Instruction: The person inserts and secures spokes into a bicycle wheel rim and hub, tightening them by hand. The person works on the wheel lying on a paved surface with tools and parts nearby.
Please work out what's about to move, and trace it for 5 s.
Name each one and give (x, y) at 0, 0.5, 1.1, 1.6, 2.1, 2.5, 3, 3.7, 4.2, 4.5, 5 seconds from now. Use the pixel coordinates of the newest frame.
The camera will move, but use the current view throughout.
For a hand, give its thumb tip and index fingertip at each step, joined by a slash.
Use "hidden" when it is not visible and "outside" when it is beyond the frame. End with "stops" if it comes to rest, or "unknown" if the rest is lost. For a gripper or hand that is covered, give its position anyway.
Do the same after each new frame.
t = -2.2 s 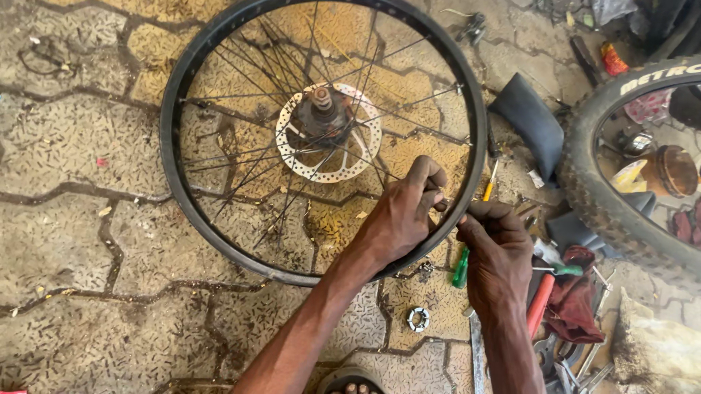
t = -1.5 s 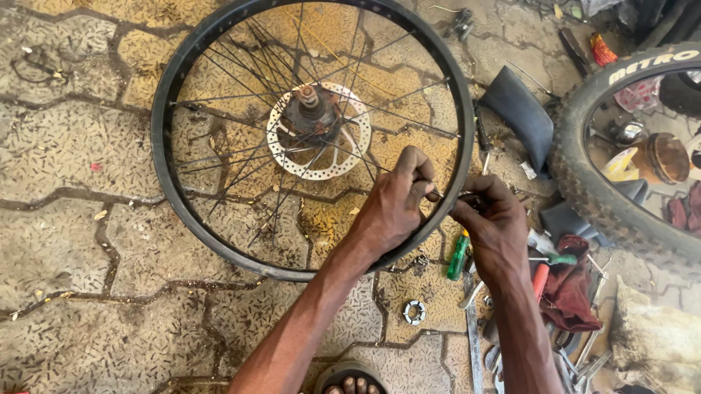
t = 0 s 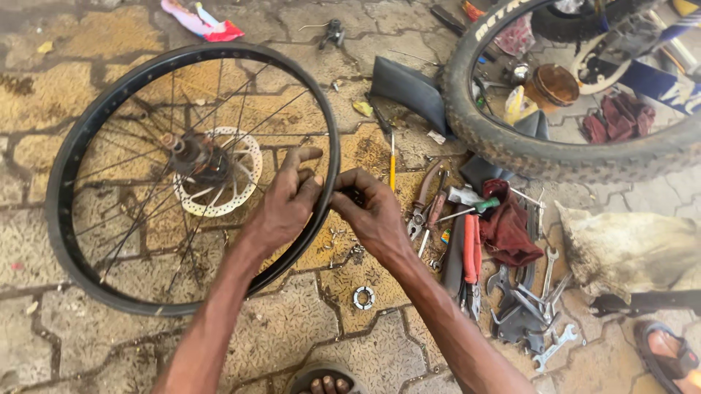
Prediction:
black bicycle wheel with spokes and brake disc: (195, 175) (200, 174) (211, 174) (212, 168) (208, 164) (208, 160) (215, 162) (222, 162) (227, 161) (231, 161) (224, 165)
left hand: (318, 181)/(317, 159) (324, 176)/(316, 156) (326, 186)/(325, 156) (334, 217)/(319, 206) (331, 213)/(319, 205) (330, 211)/(318, 211) (333, 213)/(321, 210) (338, 214)/(325, 211) (340, 213)/(328, 208) (341, 214)/(327, 208) (349, 213)/(328, 208)
right hand: (329, 200)/(332, 195) (333, 200)/(333, 192) (341, 197)/(339, 193) (383, 242)/(376, 243) (381, 182)/(378, 189) (391, 212)/(387, 208) (392, 244)/(386, 241) (386, 254)/(381, 245) (384, 253)/(375, 251) (380, 256)/(371, 257) (388, 257)/(380, 244)

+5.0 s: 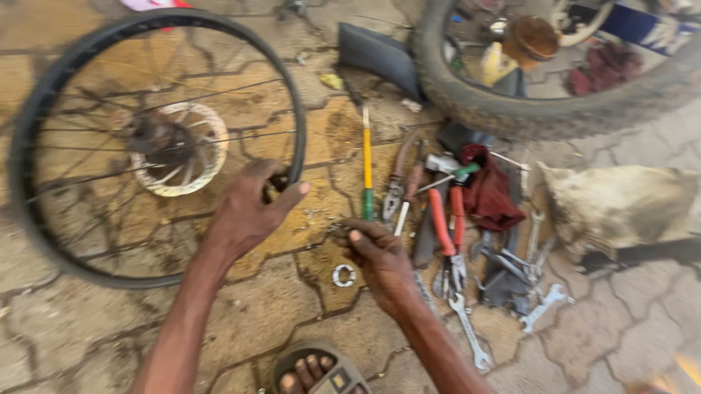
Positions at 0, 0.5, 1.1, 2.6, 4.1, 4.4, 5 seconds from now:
black bicycle wheel with spokes and brake disc: (160, 147) (136, 153) (141, 150) (118, 158) (122, 160) (117, 162) (119, 153)
left hand: (305, 191)/(286, 187) (287, 159)/(276, 165) (267, 160)/(274, 152) (260, 161)/(262, 150) (259, 168)/(262, 144) (263, 156)/(262, 132) (267, 154)/(269, 118)
right hand: (354, 234)/(346, 222) (367, 245)/(365, 242) (337, 236)/(331, 220) (302, 160)/(300, 149) (275, 174)/(278, 169) (268, 177)/(271, 171) (274, 171)/(279, 165)

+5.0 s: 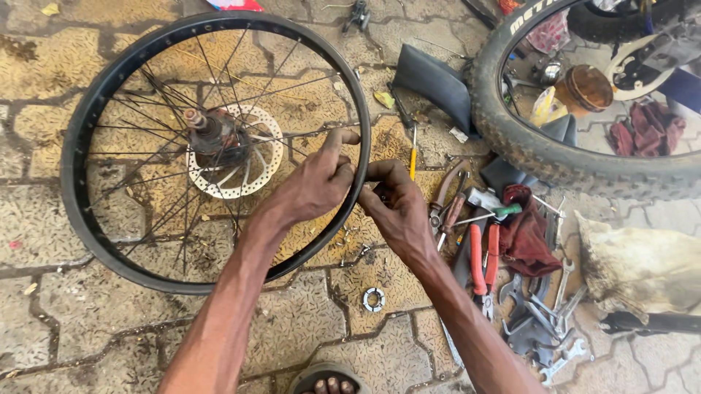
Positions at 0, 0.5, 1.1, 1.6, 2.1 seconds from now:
black bicycle wheel with spokes and brake disc: (217, 151) (225, 152) (217, 150) (239, 149) (236, 147)
left hand: (353, 170)/(359, 134) (355, 172)/(361, 137) (371, 177)/(358, 150) (362, 229)/(343, 196) (350, 233)/(331, 199)

